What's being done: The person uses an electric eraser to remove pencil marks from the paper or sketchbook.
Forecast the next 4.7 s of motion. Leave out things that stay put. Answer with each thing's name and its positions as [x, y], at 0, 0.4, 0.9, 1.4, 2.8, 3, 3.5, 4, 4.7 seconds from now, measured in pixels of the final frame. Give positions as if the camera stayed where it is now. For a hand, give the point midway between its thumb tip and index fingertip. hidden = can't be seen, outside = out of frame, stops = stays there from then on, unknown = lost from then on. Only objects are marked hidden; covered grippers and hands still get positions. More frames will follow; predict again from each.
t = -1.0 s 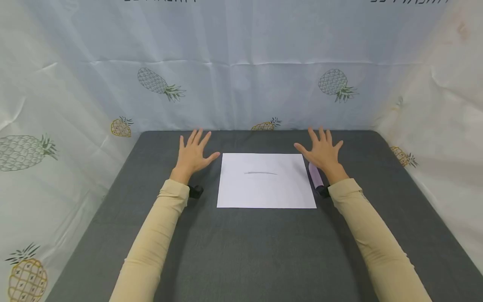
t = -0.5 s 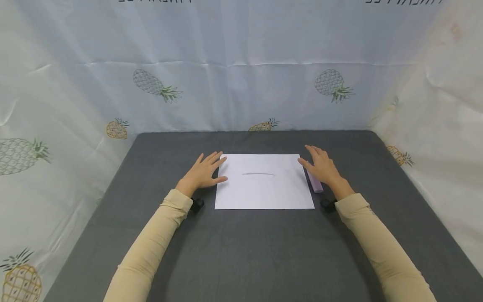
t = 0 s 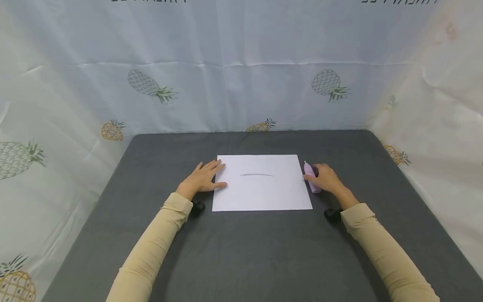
purple electric eraser: [312, 178] [311, 178] [313, 170] [313, 172] [294, 176] stops
right hand: [312, 171] [311, 174] [315, 169] [308, 169] [291, 180] stops

